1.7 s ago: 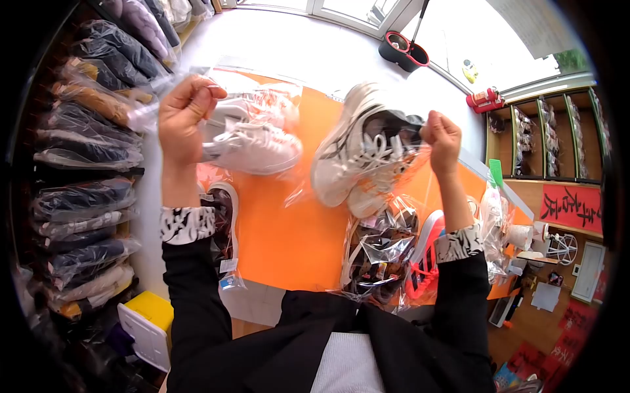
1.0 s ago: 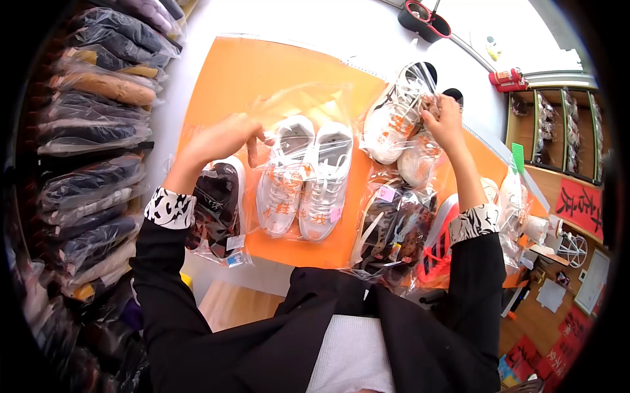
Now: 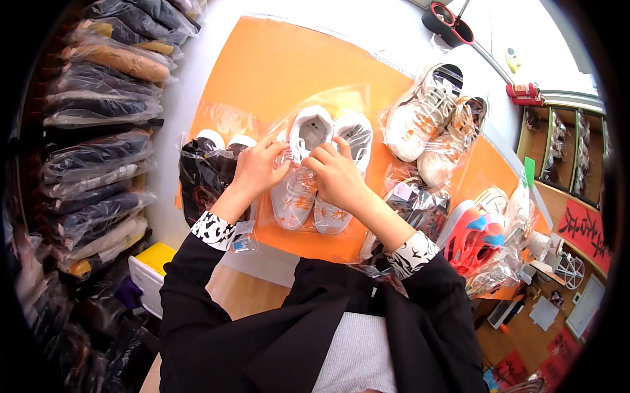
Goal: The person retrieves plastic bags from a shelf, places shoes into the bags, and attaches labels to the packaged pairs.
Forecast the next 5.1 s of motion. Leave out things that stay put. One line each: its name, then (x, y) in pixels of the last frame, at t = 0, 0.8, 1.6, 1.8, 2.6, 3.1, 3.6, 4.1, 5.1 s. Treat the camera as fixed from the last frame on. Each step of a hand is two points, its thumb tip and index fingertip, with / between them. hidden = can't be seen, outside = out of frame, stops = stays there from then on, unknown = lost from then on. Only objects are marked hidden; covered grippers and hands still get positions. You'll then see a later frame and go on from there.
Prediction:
small white printed label: hidden (278, 153) (296, 148) (296, 148) (271, 179) (346, 265) (360, 294) (364, 301) (356, 316)
left hand: (286, 161)/(286, 147) (278, 147)/(276, 148) (294, 135)/(288, 132) (296, 133)/(290, 131) (224, 137)/(274, 132) (337, 271)/(329, 233) (354, 296)/(354, 288) (351, 299)/(346, 294) (358, 308)/(354, 305)
right hand: (321, 177)/(310, 166) (319, 174)/(307, 163) (301, 154)/(303, 152) (304, 153)/(303, 152) (324, 169)/(334, 156) (345, 269)/(351, 268) (357, 303)/(366, 302) (383, 297)/(376, 289) (360, 310)/(369, 308)

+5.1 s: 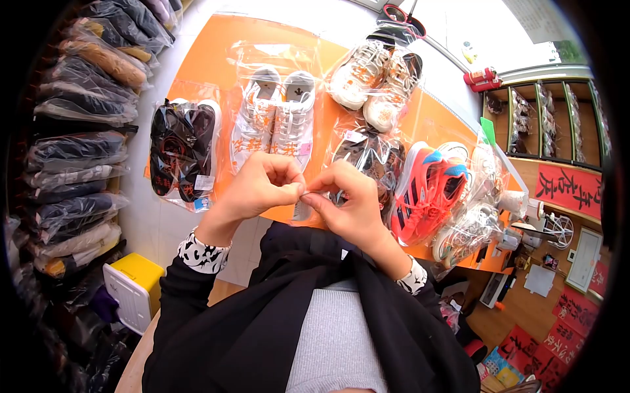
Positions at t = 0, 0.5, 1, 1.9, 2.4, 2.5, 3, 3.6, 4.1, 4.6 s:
small white printed label: (303, 205) (308, 205) (311, 206) (313, 212) (305, 210) (306, 210) (319, 185) (307, 172) (304, 170) (297, 170)
pale blue label backing paper: hidden hidden hidden hidden hidden hidden (276, 176) hidden hidden (257, 247)
left hand: (303, 192)/(299, 192) (302, 190)/(301, 193) (301, 186)/(302, 191) (306, 195)/(304, 199) (304, 193)/(302, 197) (303, 190)/(303, 195) (267, 171)/(266, 176) (272, 189)/(266, 190) (287, 195)/(294, 171) (247, 236)/(254, 240)
right hand: (307, 198)/(316, 190) (310, 197)/(317, 187) (313, 196)/(318, 191) (314, 202)/(320, 189) (312, 200)/(316, 191) (311, 198)/(314, 191) (331, 185)/(337, 185) (306, 174)/(320, 172) (304, 169)/(317, 168) (305, 174)/(305, 172)

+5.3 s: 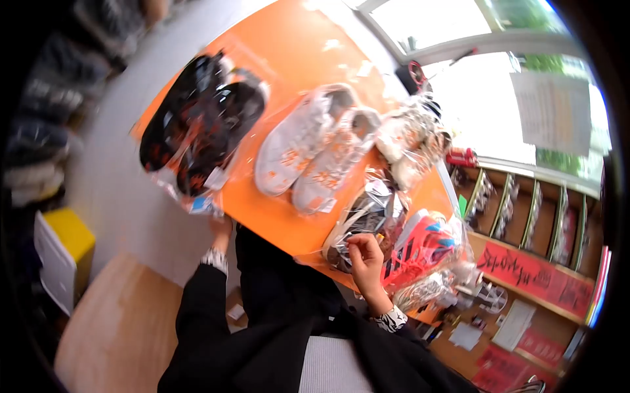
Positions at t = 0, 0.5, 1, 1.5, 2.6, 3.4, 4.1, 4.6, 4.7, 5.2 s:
bagged pair of white sneakers: (317, 149) (328, 137) (335, 81) stops
small white printed label: (326, 204) (353, 199) (403, 184) (403, 184) hidden hidden hidden hidden hidden hidden
bagged pair of dark brown shoes: (366, 224) (366, 224) (365, 227) (338, 210) (318, 192) stops
bagged pair of neon coral sneakers: (418, 248) (418, 248) (418, 248) (401, 243) (383, 243) stops
left hand: (228, 209)/(225, 209) (333, 188)/(353, 157) (383, 246)/(398, 215) (356, 238)/(371, 220) (421, 293)/(428, 285) (370, 324)/(373, 318) (339, 381)/(334, 379) outside outside outside
right hand: (352, 245)/(352, 243) (391, 288)/(395, 286) (411, 299)/(423, 298) (397, 263)/(414, 259) (431, 311)/(434, 310) (443, 305)/(442, 304) (393, 353)/(394, 353) outside outside outside

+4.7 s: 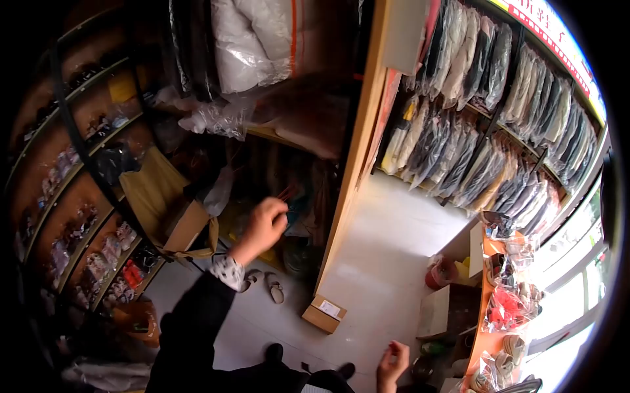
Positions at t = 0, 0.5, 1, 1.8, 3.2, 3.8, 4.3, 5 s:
clear plastic bag with orange print: hidden (283, 109) (280, 108) (283, 205) (500, 369) (530, 340) hidden (528, 369)
left hand: (284, 216)/(285, 209) (273, 121)/(266, 119) (259, 113)/(259, 112) (245, 259)/(244, 262) (504, 328)/(500, 336) (534, 329)/(531, 339) (545, 352)/(540, 357) (515, 378)/(521, 380)
right hand: (392, 349)/(394, 344) (359, 316)/(357, 309) (257, 177)/(256, 158) (293, 259)/(277, 237) outside (527, 352)/(532, 351) unknown

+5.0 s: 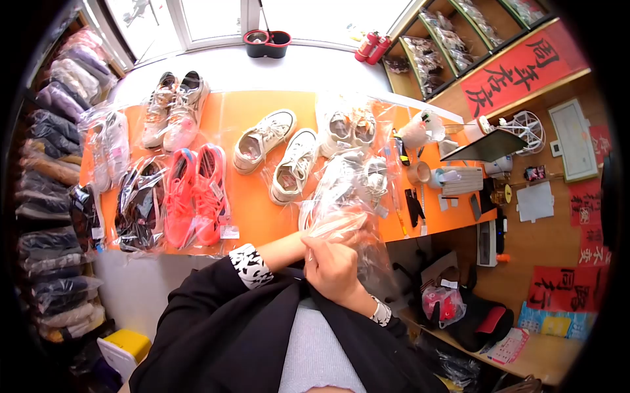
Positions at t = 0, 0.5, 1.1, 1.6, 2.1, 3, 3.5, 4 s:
pair of cream canvas sneakers: (280, 153) (280, 153) (280, 153) (280, 158) (271, 154) (213, 152) (223, 164) (216, 186)
clear plastic bag with orange print: (349, 221) (340, 178) (340, 176) (342, 168) (342, 162) (328, 161) (336, 154) (341, 162)
left hand: (355, 242)/(366, 222) (361, 206)/(363, 165) (266, 165)/(268, 158) (273, 170)/(265, 162) (259, 154)/(256, 151) (183, 184)/(188, 171) (189, 183)/(189, 170) (193, 192)/(191, 184)
right hand: (308, 248)/(306, 239) (316, 231)/(317, 225) (378, 186)/(379, 185) (378, 184)/(380, 183) (376, 179)/(378, 177) (304, 186)/(308, 170) (281, 200)/(281, 197) (399, 171)/(425, 167)

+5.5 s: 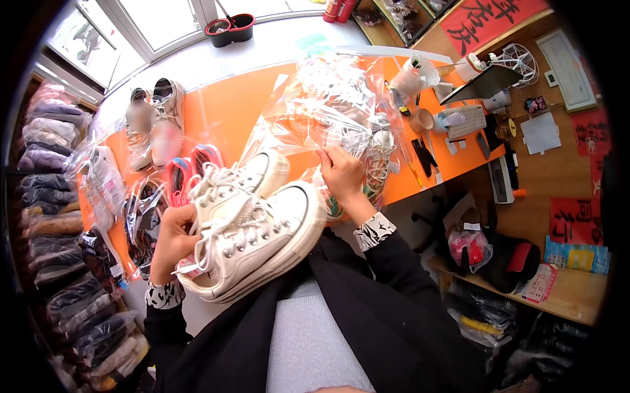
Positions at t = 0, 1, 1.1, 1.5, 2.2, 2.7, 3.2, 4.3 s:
pair of cream canvas sneakers: (252, 228) (257, 187) (255, 181) (271, 172) (293, 161) (269, 147) (250, 145) (233, 142)
clear plastic bag with orange print: (315, 123) (304, 117) (298, 117) (281, 140) (299, 129) (265, 120) (248, 128) (235, 130)
left hand: (213, 234)/(205, 228) (240, 210)/(227, 216) (237, 209)/(227, 215) (256, 202)/(247, 208) (277, 203)/(270, 207) (260, 183)/(251, 185) (228, 172)/(222, 162) (196, 159)/(211, 141)
right hand: (321, 151)/(324, 152) (308, 180)/(309, 177) (305, 186)/(305, 182) (280, 218)/(273, 212) (256, 161)/(253, 153) (245, 237)/(243, 229) (308, 173)/(302, 150) (299, 197)/(309, 190)

